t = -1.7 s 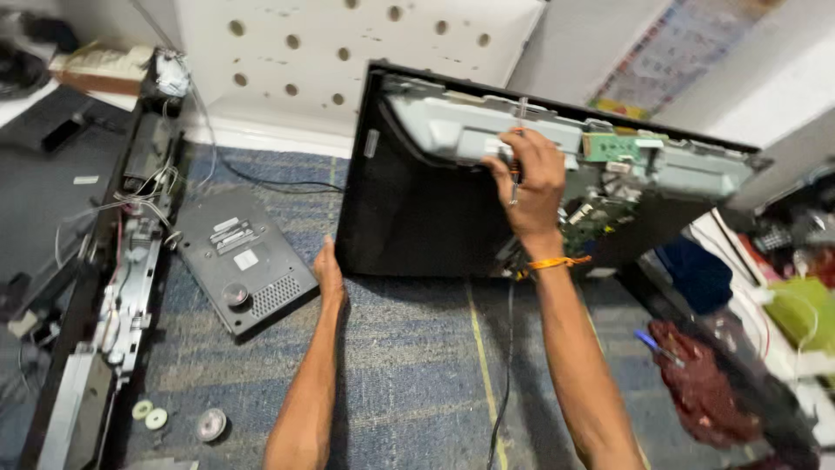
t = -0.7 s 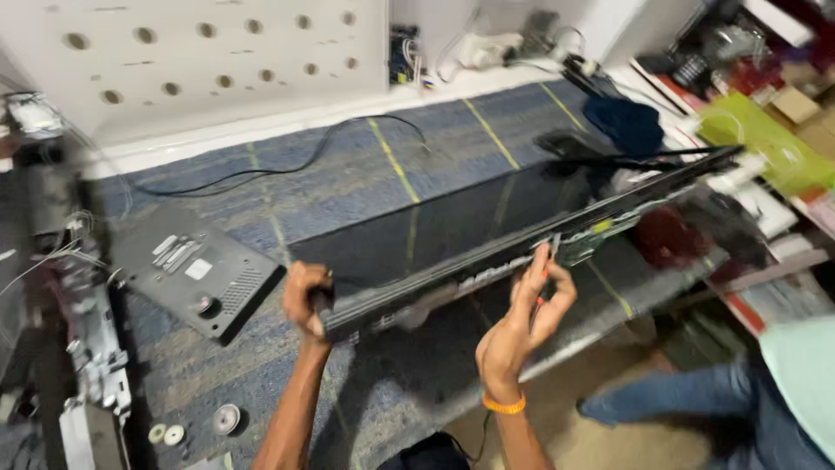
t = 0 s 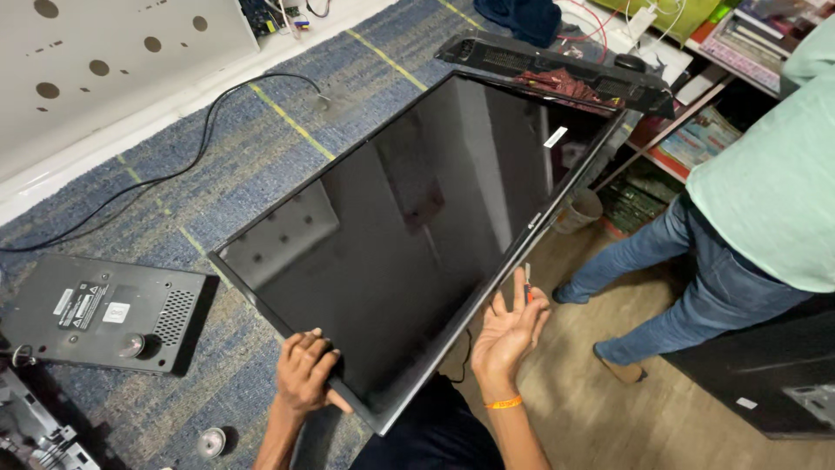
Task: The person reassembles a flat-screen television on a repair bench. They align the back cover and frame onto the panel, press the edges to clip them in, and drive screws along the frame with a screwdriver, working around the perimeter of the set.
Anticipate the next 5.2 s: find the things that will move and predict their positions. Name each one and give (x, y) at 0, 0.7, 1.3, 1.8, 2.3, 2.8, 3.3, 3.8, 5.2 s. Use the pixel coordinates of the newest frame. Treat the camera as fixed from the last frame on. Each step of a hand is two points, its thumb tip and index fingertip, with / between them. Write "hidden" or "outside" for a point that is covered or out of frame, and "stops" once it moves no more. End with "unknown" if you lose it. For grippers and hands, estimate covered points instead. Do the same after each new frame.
black flat-screen television: (431, 228) (426, 242) (410, 219) (400, 210) (404, 246) (381, 250) (380, 240) (320, 277) (471, 166)
small tester screwdriver: (528, 287) hidden hidden hidden (583, 150) (420, 110) hidden hidden hidden
left hand: (358, 404)/(334, 350) (358, 439)/(334, 385) (305, 379)/(268, 376) (274, 391)/(248, 391) (280, 429)/(254, 438) outside (446, 331)/(448, 327) (401, 328)/(408, 336) (368, 203)/(387, 197)
right hand: (546, 303)/(532, 289) (534, 325)/(519, 319) (550, 312)/(534, 309) (589, 241)/(584, 238) (577, 145)/(572, 141) (402, 112)/(401, 111) (293, 165)/(302, 157) (241, 206)/(253, 191) (524, 87)/(534, 94)

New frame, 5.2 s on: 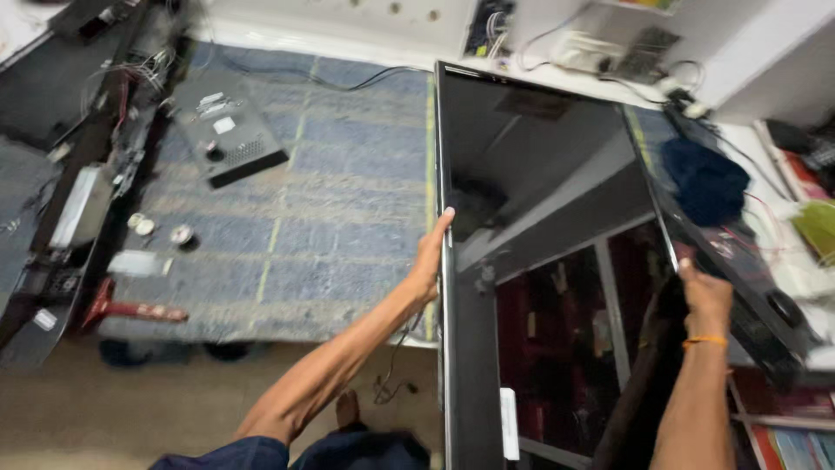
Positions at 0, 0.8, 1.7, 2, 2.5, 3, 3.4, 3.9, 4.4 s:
black flat-screen television: (561, 268) (511, 325) (490, 288) (477, 272) (441, 274) (427, 289) (419, 295) (420, 297) (434, 296)
small tester screwdriver: hidden hidden hidden hidden (435, 444) (364, 406) (361, 408) (371, 416) (369, 408)
left hand: (450, 213)/(470, 225) (503, 203)/(497, 229) (486, 168)/(479, 156) (449, 213)/(448, 199) (330, 406)/(356, 388) (337, 402)/(350, 393) (340, 411)/(358, 400) (344, 412)/(355, 398) (344, 402)/(366, 394)
right hand: (677, 251)/(682, 266) (593, 444)/(578, 455) (540, 414)/(540, 413) (516, 395)/(544, 401) (430, 449)/(447, 428) (362, 410)/(360, 401) (362, 404)/(360, 395) (367, 411)/(372, 406) (364, 407)/(365, 398)

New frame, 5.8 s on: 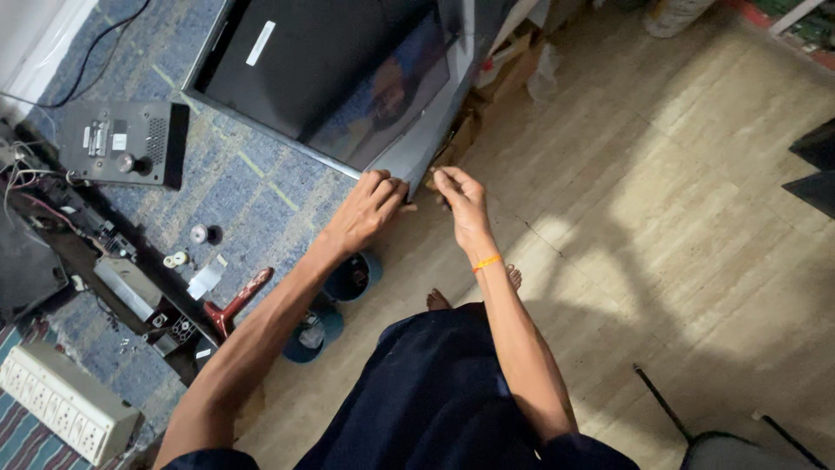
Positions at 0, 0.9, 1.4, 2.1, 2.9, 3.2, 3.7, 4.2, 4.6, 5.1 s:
black flat-screen television: (372, 46) (359, 52) (357, 59) (365, 31) (374, 20) (370, 22) (369, 33) (367, 36) (368, 29) (362, 39)
small tester screwdriver: (440, 187) (434, 186) (433, 193) (432, 203) (432, 184) (417, 193) (423, 194) (442, 187) (443, 168) (439, 171)
left hand: (411, 209)/(410, 184) (412, 209)/(409, 181) (406, 212)/(408, 186) (424, 188)/(411, 175) (428, 193)/(407, 179) (424, 194)/(407, 179) (427, 188)/(407, 174) (429, 193)/(408, 176) (429, 188)/(409, 171) (411, 197)/(396, 171)
right hand: (437, 176)/(433, 175) (430, 167)/(427, 168) (431, 172)/(430, 174) (432, 172)/(432, 170) (436, 159)/(434, 155) (435, 155)/(430, 152) (438, 151)/(436, 152) (442, 167)/(442, 158) (437, 164)/(433, 166) (417, 161)/(417, 159)

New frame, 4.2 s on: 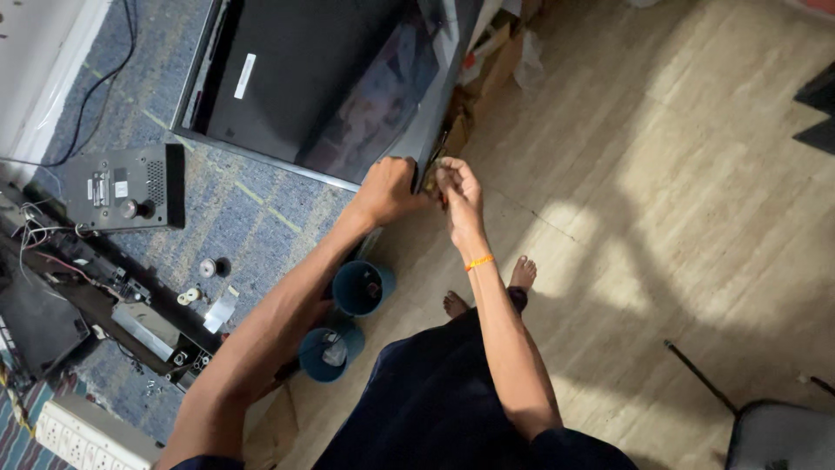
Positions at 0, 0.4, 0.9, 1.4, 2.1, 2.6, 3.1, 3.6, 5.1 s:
black flat-screen television: (346, 52) (346, 45) (341, 56) (342, 67) (346, 43) (344, 31) (346, 33) (347, 23) outside
small tester screwdriver: (442, 189) (440, 170) (437, 174) (433, 178) (454, 140) (447, 121) hidden hidden (487, 41)
left hand: (430, 197)/(407, 183) (429, 192)/(407, 179) (412, 204)/(394, 180) (420, 205)/(400, 187) (430, 135)/(418, 116) (436, 129)/(417, 118) (431, 136)/(416, 123) (430, 138)/(414, 124) (476, 50)/(453, 31)
right hand: (439, 170)/(438, 160) (434, 167)/(430, 170) (413, 167)/(413, 166) (420, 172)/(425, 178) (455, 140)/(449, 139) (442, 107)/(437, 110) (436, 102)/(435, 105) (442, 84)/(440, 85) (482, 23)/(474, 24)

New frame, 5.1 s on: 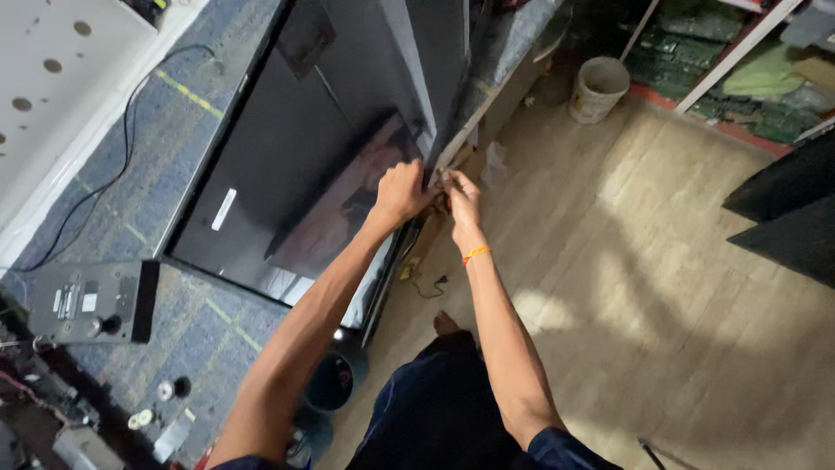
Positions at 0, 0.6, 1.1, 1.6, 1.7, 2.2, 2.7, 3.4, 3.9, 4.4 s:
small tester screwdriver: (447, 180) (440, 178) (435, 176) (431, 172) hidden hidden hidden hidden hidden (425, 181)
left hand: (439, 186)/(419, 170) (419, 203)/(407, 186) (413, 210)/(399, 194) (409, 210)/(394, 194) (409, 211)/(392, 197) (411, 210)/(392, 195) (408, 207)/(390, 199) (412, 208)/(388, 198) (401, 212)/(385, 199) (406, 211)/(389, 199)
right hand: (443, 167)/(437, 166) (425, 167)/(425, 170) (426, 166)/(426, 169) (420, 156)/(419, 158) (418, 154)/(419, 155) (418, 162)/(418, 160) (416, 161)/(418, 158) (416, 172)/(417, 168) (409, 167)/(412, 165) (414, 174)/(416, 176)

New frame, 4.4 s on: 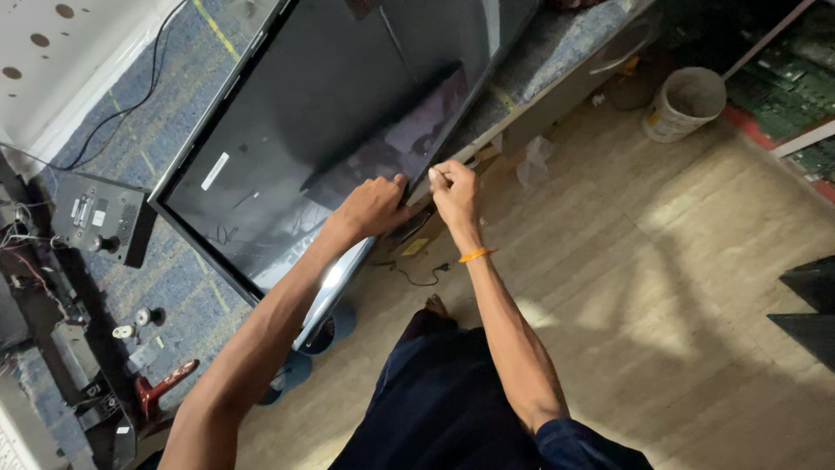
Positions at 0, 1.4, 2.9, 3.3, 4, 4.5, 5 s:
small tester screwdriver: (438, 179) (444, 171) hidden (453, 160) hidden hidden hidden
left hand: (409, 206)/(395, 189) (422, 177)/(413, 160) (420, 183)/(412, 162) (427, 185)/(417, 164) (419, 185)/(416, 162) (418, 184)/(413, 159) (393, 217)/(392, 193)
right hand: (429, 168)/(430, 171) (434, 165)/(434, 165) (436, 146)/(438, 144) (443, 149)/(439, 151) (446, 138)/(446, 146) (442, 133)/(443, 142) (428, 183)/(425, 193)

